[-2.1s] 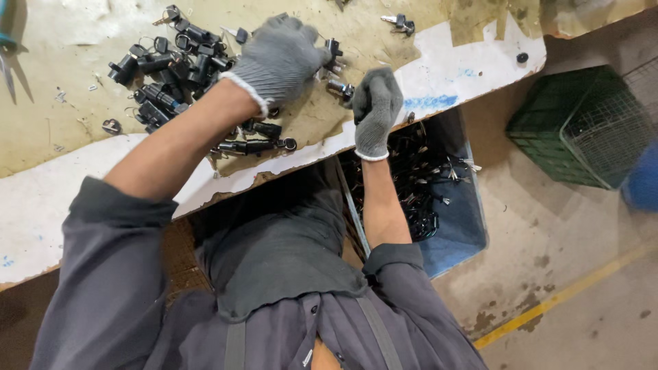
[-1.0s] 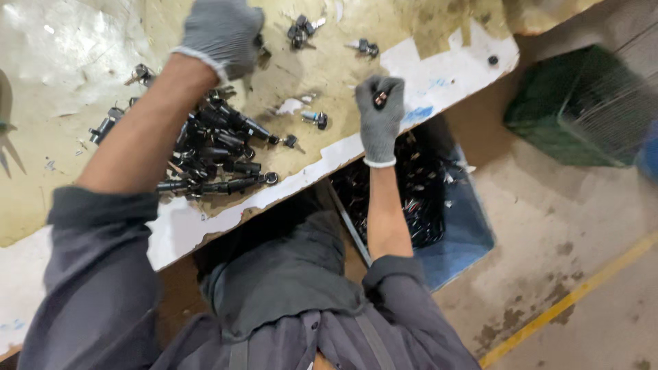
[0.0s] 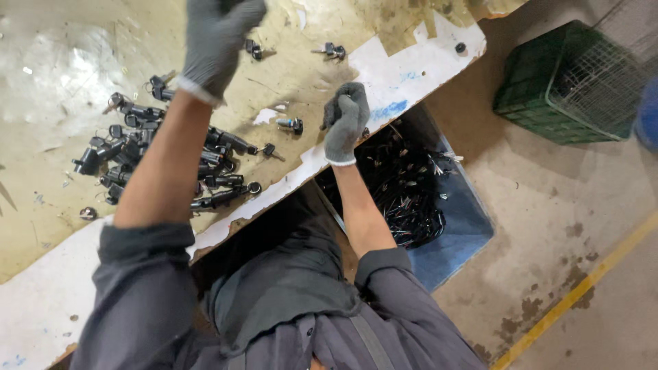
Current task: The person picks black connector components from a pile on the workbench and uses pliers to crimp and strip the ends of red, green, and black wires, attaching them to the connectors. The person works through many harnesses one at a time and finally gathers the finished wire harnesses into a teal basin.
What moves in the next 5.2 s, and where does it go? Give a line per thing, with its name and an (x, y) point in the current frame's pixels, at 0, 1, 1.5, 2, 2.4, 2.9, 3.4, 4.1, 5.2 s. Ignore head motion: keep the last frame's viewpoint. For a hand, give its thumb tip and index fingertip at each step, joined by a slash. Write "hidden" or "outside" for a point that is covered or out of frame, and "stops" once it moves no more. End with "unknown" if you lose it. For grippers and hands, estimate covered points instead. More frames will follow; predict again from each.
black ignition switch barrel: hidden (323, 150) (336, 153) (332, 142) (327, 154) (308, 150) (243, 133) (295, 183) hidden
left hand: (272, 1)/outside (276, 162)/(272, 156) (251, 185)/(255, 192) (309, 192)/(289, 189) (304, 193)/(287, 185) (279, 178)/(282, 172) (251, 171)/(265, 182) (282, 201)/(278, 194) (287, 189)/(277, 172)
right hand: (344, 89)/(337, 87) (296, 143)/(300, 147) (342, 136)/(333, 128) (343, 110)/(333, 110) (339, 122)/(326, 126) (342, 124)/(307, 121) (399, 145)/(343, 74) (307, 180)/(282, 174) (298, 50)/(298, 4)

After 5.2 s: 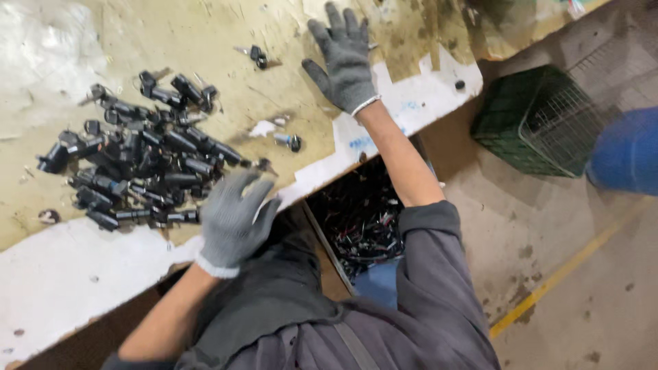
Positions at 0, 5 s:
right hand: (299, 53)/(306, 6) outside/(9, 131)

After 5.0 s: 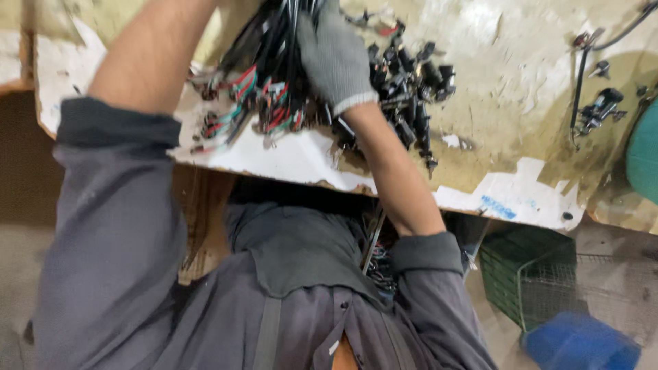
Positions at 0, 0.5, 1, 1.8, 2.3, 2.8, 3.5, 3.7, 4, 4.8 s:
teal-handled pliers: hidden hidden (172, 3) (294, 141) (296, 145) (271, 128) (355, 189) (230, 156) (328, 337) (275, 114)
black ignition switch barrel: hidden hidden hidden hidden hidden (596, 96) (366, 202) (359, 209) hidden hidden
bundle of wire harnesses: (262, 67) (270, 24) stops
black wire harness with red and green leads: hidden hidden hidden hidden hidden hidden (369, 138) (358, 137) (294, 163) (309, 215)
right hand: (296, 10)/(312, 9) (311, 112)/(333, 107) (369, 118)/(381, 100) (371, 196)/(382, 189) unknown

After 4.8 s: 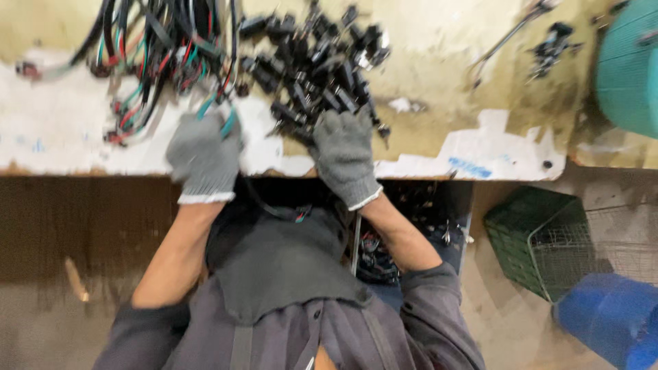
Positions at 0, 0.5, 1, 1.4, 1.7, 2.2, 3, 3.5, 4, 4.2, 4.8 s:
teal-handled pliers: (216, 116) (225, 131) (212, 169) (254, 168) (259, 175) (262, 171) (267, 157) (279, 126) (266, 157) (164, 130) (224, 131)
black wire harness with red and green leads: (233, 41) (213, 71) (245, 109) (278, 111) (276, 114) (277, 116) (285, 105) (268, 68) hidden hidden hidden
black wire harness with red and green leads: hidden hidden (189, 111) (189, 111) (189, 111) (189, 111) (189, 111) (189, 111) (250, 133) (254, 130) (237, 212)
black ignition switch barrel: hidden (333, 151) (299, 185) (302, 194) (301, 193) (304, 201) (300, 183) (316, 165) (306, 191) (309, 190) hidden
left hand: (236, 119)/(224, 125) (225, 127)/(221, 124) (251, 184)/(252, 158) (283, 183)/(286, 159) (277, 186)/(291, 159) (285, 201)/(277, 194) (287, 181)/(277, 172) (265, 138)/(260, 132) (294, 182)/(280, 171) (235, 161)/(235, 158) (244, 145)/(221, 145)
right hand: (310, 149)/(318, 129) (317, 155)/(313, 120) (278, 222)/(295, 172) (289, 228)/(289, 179) (280, 215)/(282, 174) (286, 234)/(296, 189) (272, 205)/(302, 175) (296, 165)/(316, 158) (285, 225)/(293, 177) (275, 203)/(296, 180) (286, 234)/(295, 217)

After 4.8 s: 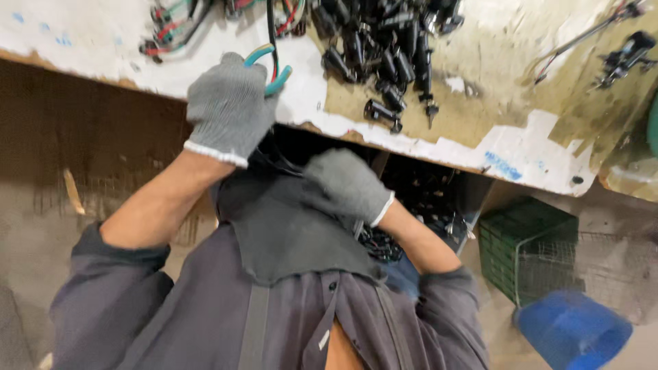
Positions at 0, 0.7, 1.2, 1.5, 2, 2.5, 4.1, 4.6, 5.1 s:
teal-handled pliers: (266, 70) (282, 79) (302, 126) (200, 149) (290, 24) (270, 56) hidden outside (279, 85)
black wire harness with red and green leads: (271, 26) (280, 22) (345, 77) (322, 89) (271, 139) hidden hidden hidden hidden
black ignition switch barrel: hidden (359, 110) (334, 162) (311, 178) hidden hidden hidden hidden hidden
black ignition switch barrel: hidden hidden hidden hidden hidden hidden hidden (341, 52) (365, 126)
left hand: (284, 90)/(260, 85) (294, 107)/(279, 70) (322, 147)/(333, 122) (287, 190)/(292, 163) (288, 49)/(280, 34) (274, 77)/(273, 64) outside (256, 7)/outside (282, 97)/(283, 89)
right hand: (306, 194)/(318, 179) (338, 95)/(350, 93) (310, 183)/(316, 121) (300, 181)/(299, 140) (309, 183)/(317, 163) (371, 107)/(380, 93) (323, 88)/(344, 71) (336, 58)/(349, 44) (342, 111)/(356, 112)

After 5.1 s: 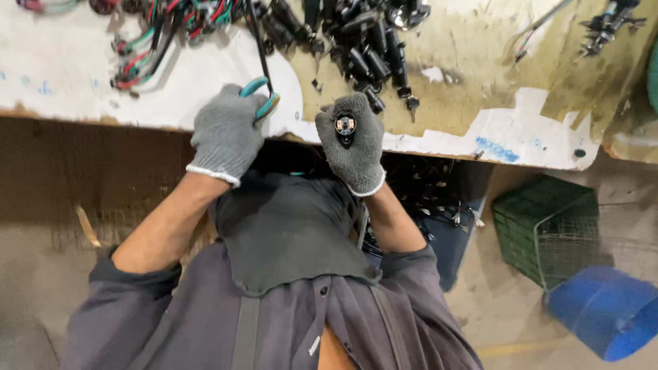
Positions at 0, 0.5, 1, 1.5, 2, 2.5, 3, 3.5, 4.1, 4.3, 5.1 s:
teal-handled pliers: (259, 99) (243, 103) (252, 135) (202, 135) (131, 73) (249, 91) (243, 96) (250, 103) (269, 122) (246, 131) (325, 30)
black wire harness with red and green leads: (259, 46) (255, 42) (253, 64) (279, 41) (302, 20) (320, 4) (320, 4) (320, 4) (320, 4) (320, 4) hidden
black wire harness with red and green leads: hidden hidden hidden (231, 92) (235, 72) hidden hidden hidden hidden hidden hidden
black wire harness with red and green leads: hidden hidden hidden hidden hidden (232, 18) (227, 29) (245, 47) (284, 67) (288, 73) (269, 161)
black ignition switch barrel: (345, 127) (329, 146) (315, 157) (312, 147) (336, 92) (359, 40) (342, 151) (329, 149) (315, 156) (315, 156) hidden
left hand: (264, 110)/(264, 102) (262, 111)/(265, 94) (278, 142)/(286, 121) (229, 129)/(220, 134) (165, 92)/(153, 84) (266, 108)/(262, 100) (250, 110)/(253, 104) (259, 116)/(265, 100) (297, 149)/(299, 128) (273, 138)/(263, 127) (320, 33)/(305, 34)
right hand: (321, 116)/(335, 114) (301, 136)/(319, 131) (287, 175)/(297, 138) (279, 154)/(308, 138) (261, 112)/(277, 113) (333, 35)/(354, 28) (317, 146)/(335, 140) (302, 144)/(324, 137) (293, 193)/(296, 131) (285, 170)/(298, 139) (328, 144)/(343, 130)

